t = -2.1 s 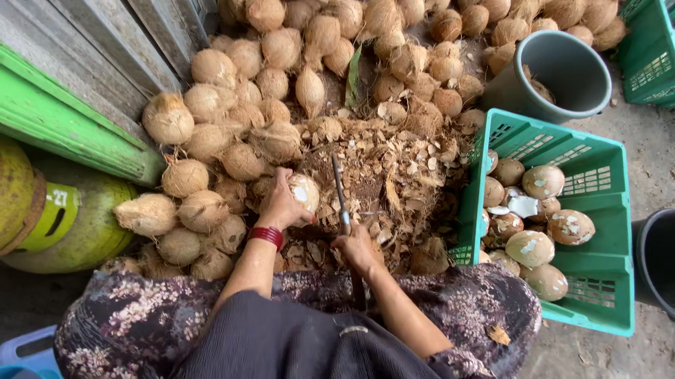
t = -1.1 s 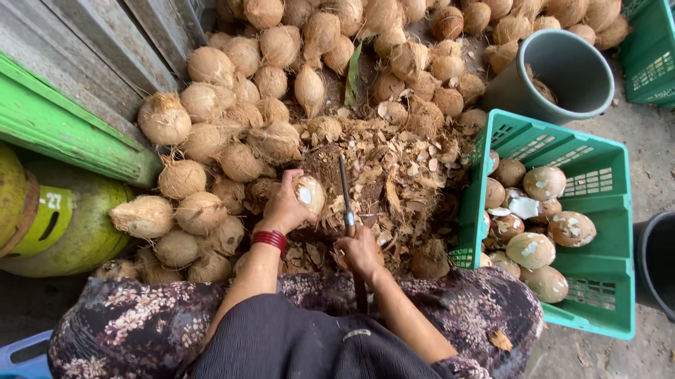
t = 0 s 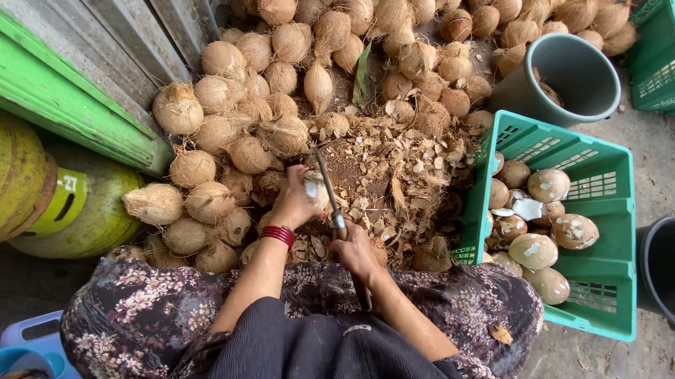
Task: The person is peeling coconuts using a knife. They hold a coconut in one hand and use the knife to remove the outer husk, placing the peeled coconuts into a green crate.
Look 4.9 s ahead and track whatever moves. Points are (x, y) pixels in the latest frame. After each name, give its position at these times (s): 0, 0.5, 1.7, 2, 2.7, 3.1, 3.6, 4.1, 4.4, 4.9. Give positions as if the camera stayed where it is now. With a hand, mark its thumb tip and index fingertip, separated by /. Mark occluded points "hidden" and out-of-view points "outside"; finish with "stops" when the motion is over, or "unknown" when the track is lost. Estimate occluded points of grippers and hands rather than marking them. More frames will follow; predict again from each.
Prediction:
large knife with wooden handle: (337, 219) (333, 213) (347, 210) (346, 226) (351, 219) (352, 214) (357, 208) (348, 209) (347, 211) (341, 215)
left hand: (322, 216)/(299, 168) (281, 163)/(275, 147) (338, 218)/(303, 168) (320, 211)/(299, 164) (326, 210)/(305, 160) (324, 210)/(302, 160) (324, 201)/(302, 158) (321, 205)/(296, 158) (318, 211)/(303, 159) (321, 211)/(311, 160)
right hand: (334, 245)/(338, 241) (323, 243)/(331, 239) (335, 235)/(341, 228) (337, 249)/(341, 245) (340, 237)/(343, 234) (341, 232)/(344, 231) (346, 233)/(350, 230) (340, 233)/(344, 229) (336, 234)/(335, 231) (332, 238)/(332, 234)

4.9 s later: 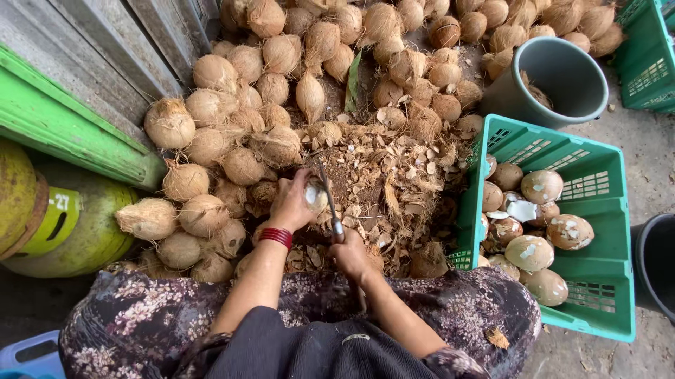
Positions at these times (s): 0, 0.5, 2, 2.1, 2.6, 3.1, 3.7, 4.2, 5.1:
partly shelled coconut: (314, 196) (312, 197) (303, 194) (305, 194) (306, 196) (301, 196) (299, 191) (306, 195) (300, 189)
left hand: (316, 222)/(304, 171) (312, 223)/(306, 173) (323, 216)/(294, 171) (320, 221)/(298, 170) (317, 222)/(298, 173) (324, 215)/(293, 171) (328, 211)/(295, 168) (320, 216)/(297, 169) (316, 216)/(293, 172)
right hand: (327, 248)/(327, 244) (333, 252)/(334, 247) (331, 247)/(334, 243) (336, 241)/(340, 235) (335, 240)/(343, 237) (322, 252)/(326, 244) (321, 249)/(324, 244) (330, 252)/(331, 247) (335, 257)/(339, 251)

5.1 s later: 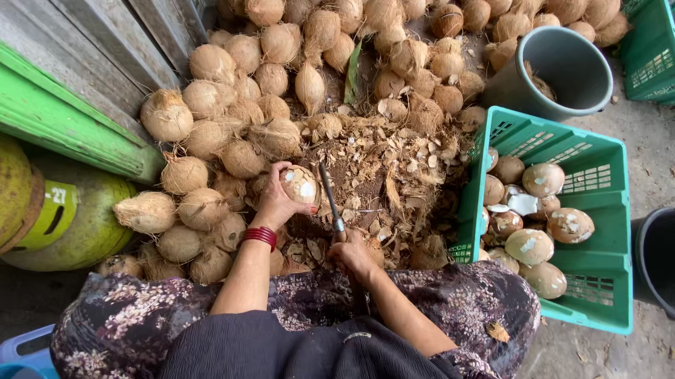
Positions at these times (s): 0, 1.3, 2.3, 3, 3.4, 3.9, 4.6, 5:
partly shelled coconut: (299, 186) (316, 182) (311, 196) (314, 191) (302, 198) (304, 195) stops
large knife with wooden handle: (337, 223) (344, 215) (357, 216) (344, 225) (343, 230) (325, 222) (341, 221) (332, 231)
left hand: (316, 214)/(293, 169) (318, 208)/(309, 163) (327, 213)/(300, 172) (334, 211)/(304, 174) (319, 215)/(288, 178) (318, 215)/(292, 173) (321, 216)/(287, 181) (322, 213)/(296, 180)
right hand: (335, 254)/(339, 249) (340, 234)/(339, 232) (345, 234)/(344, 231) (335, 239)/(336, 236) (336, 254)/(341, 248) (326, 249)/(322, 237) (335, 249)/(337, 242) (332, 252)/(326, 247)

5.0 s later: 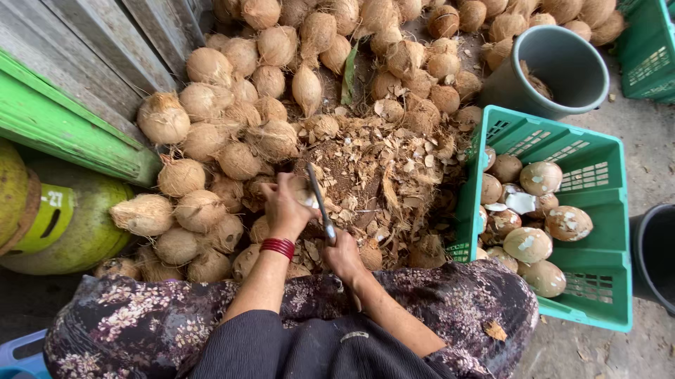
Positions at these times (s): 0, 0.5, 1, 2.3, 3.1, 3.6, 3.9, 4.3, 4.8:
large knife with wooden handle: (328, 227) (339, 224) (339, 218) (330, 222) (342, 216) (332, 228) (331, 222) (344, 213) (340, 217)
left hand: (318, 209)/(291, 176) (316, 217)/(295, 182) (304, 217)/(298, 171) (316, 206)/(296, 173) (310, 208)/(275, 175) (313, 206)/(278, 171) (316, 215)/(293, 173) stops
right hand: (328, 248)/(321, 243) (331, 250)/(332, 240) (336, 241)/(335, 236) (324, 242)/(326, 240) (332, 242)/(336, 238) (327, 256)/(332, 251) (330, 248)/(336, 244) (339, 242)/(341, 239) (334, 241)/(339, 240)

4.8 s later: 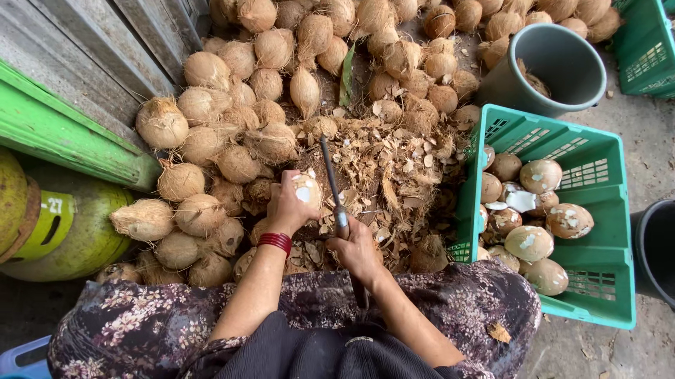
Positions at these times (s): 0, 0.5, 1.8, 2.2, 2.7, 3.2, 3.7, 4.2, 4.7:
large knife with wooden handle: (341, 217) (329, 226) (338, 218) (336, 227) (336, 228) (332, 222) (330, 221) (347, 227) (333, 226)
left hand: (321, 216)/(298, 173) (318, 210)/(302, 172) (310, 218)/(308, 176) (314, 215)/(309, 175) (316, 219)/(313, 176) (320, 214)/(307, 173) (317, 219)/(299, 180) (315, 221)/(299, 180) (317, 215)/(289, 164)
right hand: (334, 241)/(340, 240) (330, 251)/(334, 246) (338, 237)/(338, 234) (337, 245)/(335, 237) (334, 245)/(331, 232) (325, 245)/(330, 240) (322, 248)/(325, 245) (330, 252)/(337, 247) (328, 255)/(329, 249)

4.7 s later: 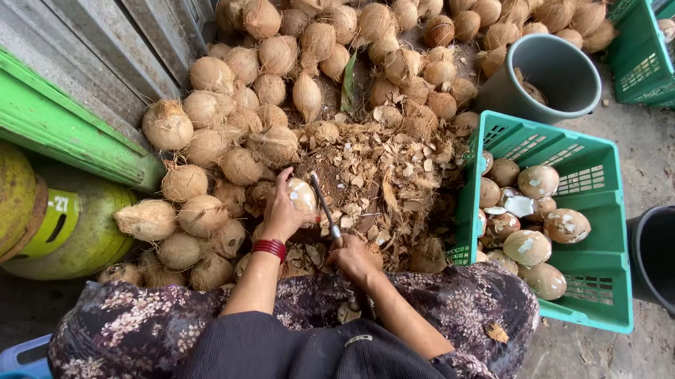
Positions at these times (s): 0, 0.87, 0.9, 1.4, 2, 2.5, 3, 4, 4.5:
partly shelled coconut: (301, 197) (316, 206) (317, 202) (313, 198) (302, 203) (300, 201) (299, 202) (300, 202) (298, 193)
large knife with wooden handle: (334, 231) (340, 221) (342, 219) (349, 229) (332, 228) (343, 228) (339, 231) (338, 231) (327, 227)
left hand: (318, 219)/(291, 169) (319, 222)/(313, 186) (320, 223)/(314, 187) (322, 219)/(311, 177) (311, 221)/(295, 181) stops
right hand: (330, 259)/(330, 253) (329, 253)/(337, 248) (330, 251)/(338, 247) (341, 259)/(345, 249) (329, 254)/(334, 252) (339, 256)/(342, 253) (327, 260)/(334, 248) (330, 256)/(332, 252) (328, 242)/(330, 243)

